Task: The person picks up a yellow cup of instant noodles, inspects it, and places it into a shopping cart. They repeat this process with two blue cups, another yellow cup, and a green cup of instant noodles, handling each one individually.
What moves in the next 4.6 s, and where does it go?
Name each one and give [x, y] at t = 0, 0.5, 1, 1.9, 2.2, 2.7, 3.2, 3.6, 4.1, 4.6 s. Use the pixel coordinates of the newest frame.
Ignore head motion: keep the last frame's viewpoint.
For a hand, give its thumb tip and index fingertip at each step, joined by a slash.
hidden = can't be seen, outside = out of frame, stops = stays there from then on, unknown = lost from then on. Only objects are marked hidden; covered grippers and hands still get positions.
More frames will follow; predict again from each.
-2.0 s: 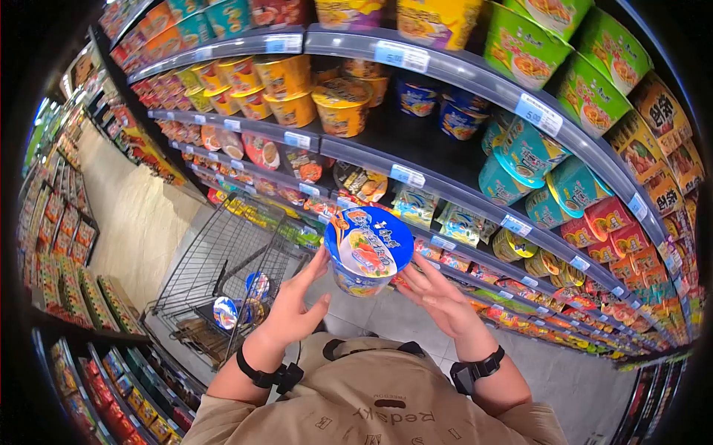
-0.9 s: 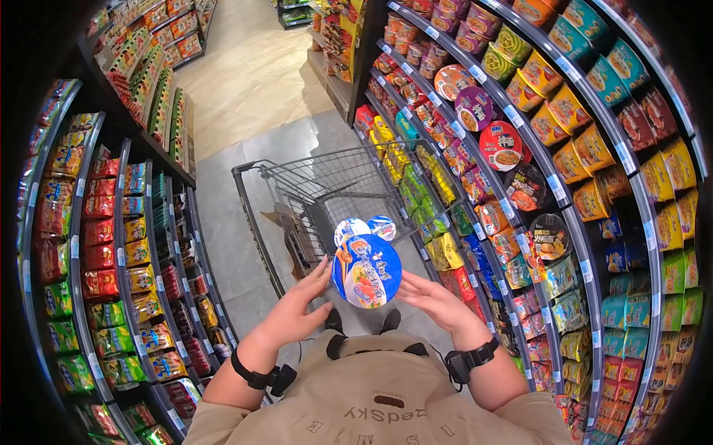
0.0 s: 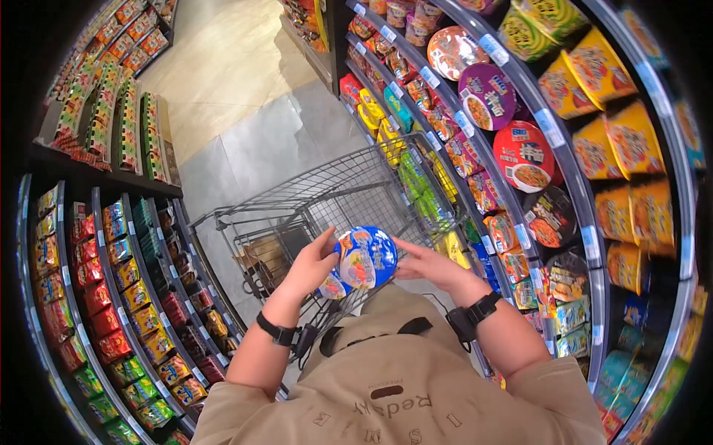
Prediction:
blue instant noodle cup: [364, 258] [374, 242] [374, 241] [368, 247] stops
left hand: [336, 256]/[333, 227] [363, 237]/[357, 231] [366, 242]/[359, 241] [325, 241]/[322, 228] [277, 298]/[278, 279] [297, 345]/[301, 325] [414, 363]/[426, 350] [515, 365]/[522, 361] [552, 339]/[555, 334] [605, 279]/[611, 275]
right hand: [398, 261]/[392, 237] [385, 244]/[379, 239] [383, 246]/[380, 239] [405, 234]/[403, 231] [434, 274]/[428, 268] [466, 364]/[460, 361] [499, 394]/[500, 389] [519, 402]/[521, 395] [561, 388]/[565, 378] [616, 349]/[621, 333]

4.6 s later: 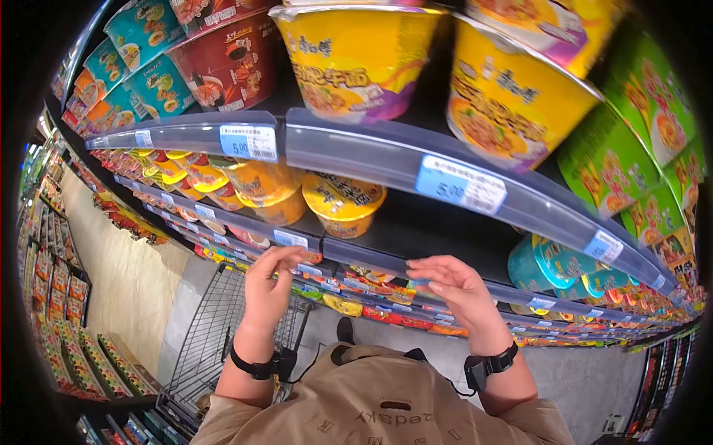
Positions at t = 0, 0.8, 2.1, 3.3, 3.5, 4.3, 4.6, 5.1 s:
yellow instant noodle cup: [344, 204] [349, 212] [368, 395] [214, 443] [208, 426] [238, 362] stops
left hand: [291, 265]/[299, 252] [324, 240]/[318, 191] [341, 437]/[332, 403] outside/[200, 444] outside/[197, 426] [235, 370]/[231, 357] [235, 369]/[233, 356] [228, 379]/[224, 372]
right hand: [431, 286]/[422, 262] [399, 256]/[395, 213] [423, 426]/[406, 382] outside/[228, 431] [224, 440]/[217, 419] [238, 360]/[241, 352] [238, 357]/[242, 351] [246, 356]/[246, 356]

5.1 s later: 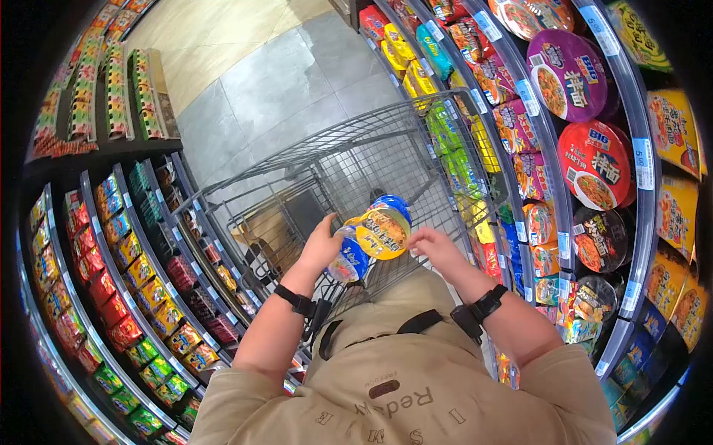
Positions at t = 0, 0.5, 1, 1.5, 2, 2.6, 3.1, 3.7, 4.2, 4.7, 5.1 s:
blue instant noodle cup: [348, 259] [338, 268] [292, 328] outside [484, 443] [564, 423] [600, 414] [614, 384] [614, 381] [622, 375] [622, 375]
left hand: [340, 236]/[333, 214] [323, 265]/[319, 249] [260, 330]/[253, 301] outside/[323, 418] outside/[502, 424] [549, 435]/[583, 414] [588, 430]/[616, 398] [610, 386]/[629, 370] [607, 385]/[630, 366] [605, 388]/[633, 379] [562, 407]/[569, 406]
right hand: [414, 244]/[406, 238] [354, 280]/[351, 278] [328, 323]/[329, 327] outside outside/[505, 432] [548, 435]/[568, 418] [567, 437]/[594, 420] [593, 409]/[613, 396] [593, 408]/[611, 396] [570, 424]/[580, 415] [556, 420]/[546, 426]

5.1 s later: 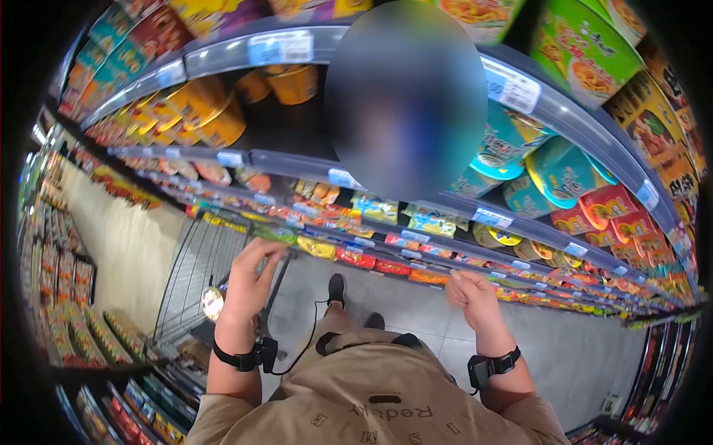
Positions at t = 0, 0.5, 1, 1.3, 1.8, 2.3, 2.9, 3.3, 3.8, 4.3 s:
yellow instant noodle cup: [213, 303] [213, 303] [213, 303] [213, 303] [213, 303] [213, 303] [214, 300] [200, 302] [156, 331] [164, 354]
left hand: [277, 258]/[283, 247] [205, 334]/[209, 321] [161, 393]/[159, 386] [157, 404]/[156, 398] [159, 392]/[157, 386] [177, 340]/[175, 331] [202, 310]/[204, 305] [190, 315]/[193, 310] [154, 354]/[143, 334] [177, 380]/[148, 342]
right hand: [454, 271]/[463, 295] [371, 291]/[393, 308] [229, 352]/[248, 358] [201, 382]/[208, 379] [192, 365]/[199, 362] [205, 296]/[211, 291] [218, 296]/[226, 286] [203, 295]/[212, 285] [164, 315]/[168, 318] [177, 344]/[182, 349]

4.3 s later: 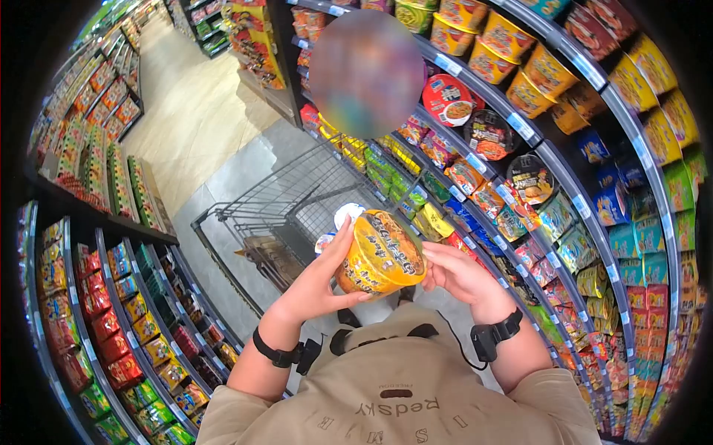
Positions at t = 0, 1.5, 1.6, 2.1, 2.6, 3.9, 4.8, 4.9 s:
yellow instant noodle cup: [380, 254] [593, 179] [595, 168] [576, 139] [567, 136] [565, 130] stops
left hand: [364, 298]/[350, 223] [587, 203]/[579, 155] [584, 189]/[577, 142] [565, 148]/[566, 120] [554, 144]/[553, 112] [518, 188]/[523, 169] [340, 316]/[331, 340] [303, 333]/[297, 353]
right hand: [427, 251]/[415, 258] [594, 219]/[596, 192] [599, 205]/[601, 181] [582, 165]/[588, 149] [573, 162]/[577, 143] [587, 232]/[583, 228] [504, 255]/[521, 271] [474, 260]/[496, 274]

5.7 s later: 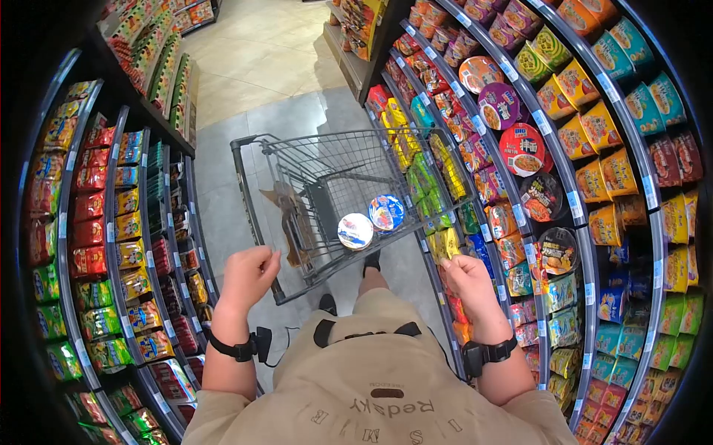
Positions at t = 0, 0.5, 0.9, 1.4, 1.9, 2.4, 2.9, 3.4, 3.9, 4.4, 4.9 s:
blue instant noodle cup: [385, 212] [385, 212] [387, 210] [385, 213] [384, 203] [383, 243] [432, 274] [533, 303] [583, 299] [605, 277] [607, 267]
left hand: [277, 254]/[262, 267] [349, 195]/[341, 200] [374, 204]/[370, 195] [375, 201]/[370, 195] [356, 189]/[359, 173] [371, 269]/[369, 198] [427, 282]/[436, 231] [536, 312]/[550, 275] [574, 319]/[599, 282] [601, 301]/[610, 268] [603, 285]/[612, 256]
right hand: [442, 262]/[459, 281] [426, 210]/[423, 208] [406, 207]/[408, 213] [399, 209]/[395, 216] [413, 188]/[404, 196] [428, 237]/[415, 244] [483, 290]/[458, 291] [553, 334]/[545, 316] [595, 334]/[596, 315] [608, 323]/[613, 304] [612, 307]/[617, 292]

